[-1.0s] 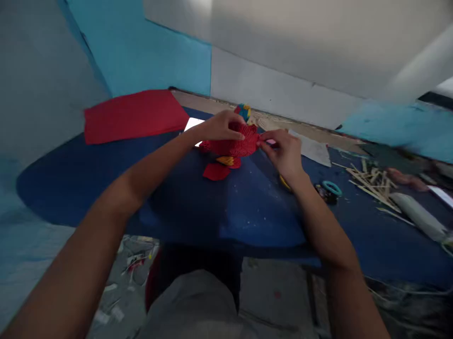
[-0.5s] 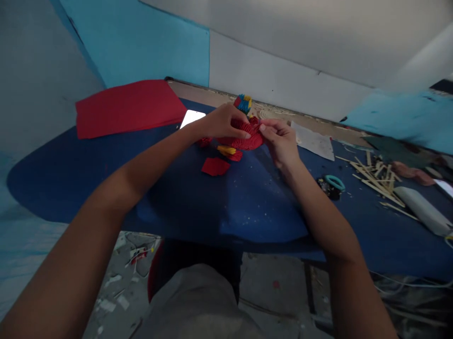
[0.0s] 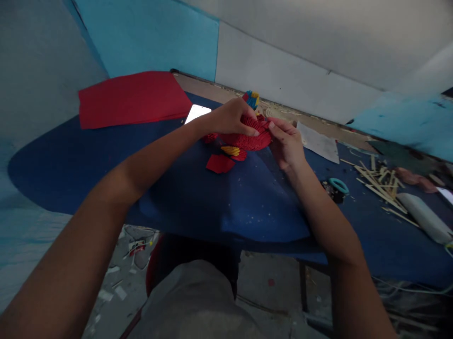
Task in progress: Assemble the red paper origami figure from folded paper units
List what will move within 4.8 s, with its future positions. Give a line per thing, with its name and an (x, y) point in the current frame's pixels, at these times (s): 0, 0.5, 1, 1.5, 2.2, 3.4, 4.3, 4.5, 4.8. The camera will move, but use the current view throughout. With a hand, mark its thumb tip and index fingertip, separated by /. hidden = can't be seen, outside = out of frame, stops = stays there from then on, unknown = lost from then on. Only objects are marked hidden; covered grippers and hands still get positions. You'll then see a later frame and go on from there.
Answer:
left hand: (258, 133)/(252, 135) (256, 133)/(252, 134) (256, 134)/(253, 133) (258, 136)/(251, 133) (257, 137)/(249, 137) (253, 139)/(250, 131) (254, 139)/(242, 132) (252, 140)/(241, 133) (256, 142)/(240, 133)
right hand: (268, 122)/(262, 119) (269, 122)/(263, 119) (268, 120)/(262, 120) (266, 122)/(263, 121) (262, 129)/(264, 124) (261, 129)/(265, 121) (264, 126)/(265, 127) (259, 133)/(263, 132) (263, 128)/(263, 130)

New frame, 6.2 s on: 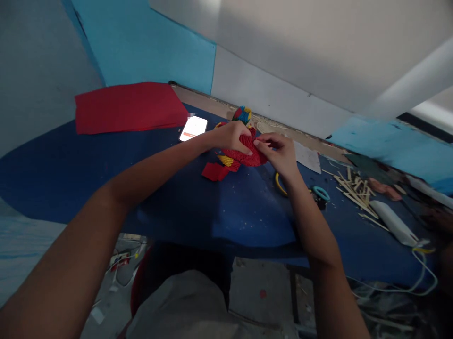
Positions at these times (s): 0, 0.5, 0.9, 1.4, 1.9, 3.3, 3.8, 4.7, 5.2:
red origami ring: (248, 149) (250, 151) (251, 152) (249, 153) (254, 134) (273, 146) (253, 154) (258, 158) (258, 158)
small red paper piece: (215, 172) (215, 172) (215, 172) (215, 172) (215, 172) (215, 172) (215, 172) (217, 171) (257, 160)
left hand: (251, 155)/(239, 145) (250, 155)/(238, 147) (254, 154)/(242, 149) (255, 157)/(242, 151) (259, 136)/(249, 133) (242, 108)/(245, 107) (220, 149)/(217, 151) (212, 167)/(209, 165) (213, 118)/(219, 119)
right hand: (255, 141)/(254, 142) (256, 144)/(255, 146) (257, 144)/(259, 146) (258, 144)/(258, 145) (258, 151)/(263, 128) (272, 155)/(272, 148) (257, 162)/(253, 161) (274, 147)/(271, 148) (262, 157)/(260, 157)

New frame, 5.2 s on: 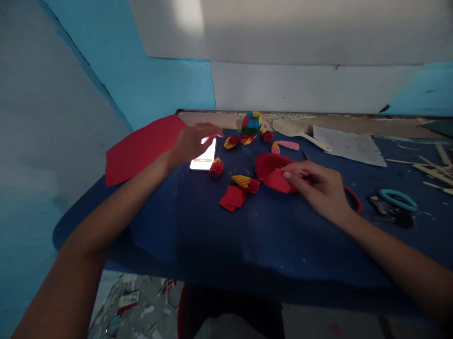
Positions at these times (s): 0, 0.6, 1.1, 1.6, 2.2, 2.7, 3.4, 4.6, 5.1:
small red paper piece: (278, 180) (302, 183) (300, 194) (294, 183) (247, 185) (246, 184) (243, 192) (247, 188) (248, 188)
left hand: (217, 141)/(224, 139) (204, 138)/(203, 142) (204, 149)/(210, 147) (199, 129)/(202, 123) (246, 194)/(247, 181) (247, 187)/(248, 183) (242, 198)/(244, 198) unknown
right hand: (283, 175)/(281, 175) (305, 175)/(302, 177) (307, 186)/(305, 186) (300, 175)/(292, 176) (248, 176)/(254, 179) (248, 185)/(250, 182) (250, 193)/(244, 194) (250, 187)/(247, 190) (250, 188)/(246, 191)

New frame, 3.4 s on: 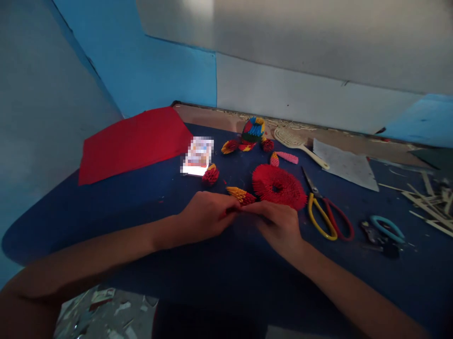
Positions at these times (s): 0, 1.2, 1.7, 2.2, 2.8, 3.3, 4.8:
small red paper piece: (237, 209) (243, 208) (244, 207) (252, 193) (245, 199) (246, 203) (246, 207)
right hand: (246, 212)/(239, 214) (247, 207)/(242, 209) (247, 209)/(242, 209) (259, 193)/(253, 194) (253, 202)/(250, 196) (251, 209)/(242, 212) (250, 207)/(247, 206)

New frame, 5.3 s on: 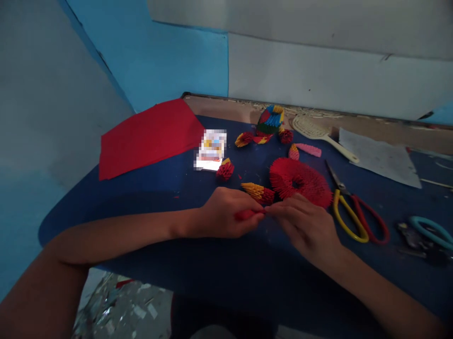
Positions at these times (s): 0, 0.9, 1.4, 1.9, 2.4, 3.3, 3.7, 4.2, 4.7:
small red paper piece: (260, 212) (260, 211) (263, 201) (261, 204) (261, 201) (261, 210) (261, 207) stops
left hand: (263, 216)/(264, 215) (273, 223)/(255, 220) (259, 206)/(261, 206) (256, 207)/(256, 216) (260, 202)/(258, 211) (198, 131)/(203, 129) (199, 136)/(205, 136) (196, 137)/(204, 131) (203, 135)/(208, 134)
right hand: (276, 210)/(264, 214) (258, 218)/(254, 202) (269, 204)/(264, 203) (271, 207)/(261, 205) (273, 209)/(257, 208) (266, 209)/(265, 201) stops

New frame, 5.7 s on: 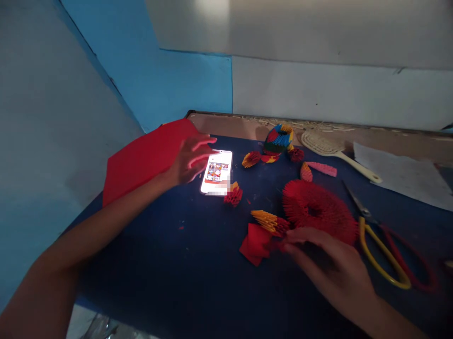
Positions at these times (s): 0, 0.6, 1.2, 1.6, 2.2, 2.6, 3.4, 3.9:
small red paper piece: (278, 245) (276, 257) (275, 271) (279, 279) (278, 274) (274, 258) (269, 257) (269, 262)
left hand: (209, 159)/(215, 157) (270, 270)/(271, 273) (282, 277)/(264, 260) (284, 289)/(270, 274) (271, 263)/(265, 272) (274, 267)/(269, 274) (264, 257)/(258, 265) (261, 262)/(254, 269)
right hand: (290, 241)/(289, 237) (286, 260)/(275, 263) (283, 280)/(275, 283) (286, 288)/(280, 291) (291, 276)/(288, 278) (282, 257)/(285, 260) (272, 260)/(270, 265) (274, 269)/(269, 265)

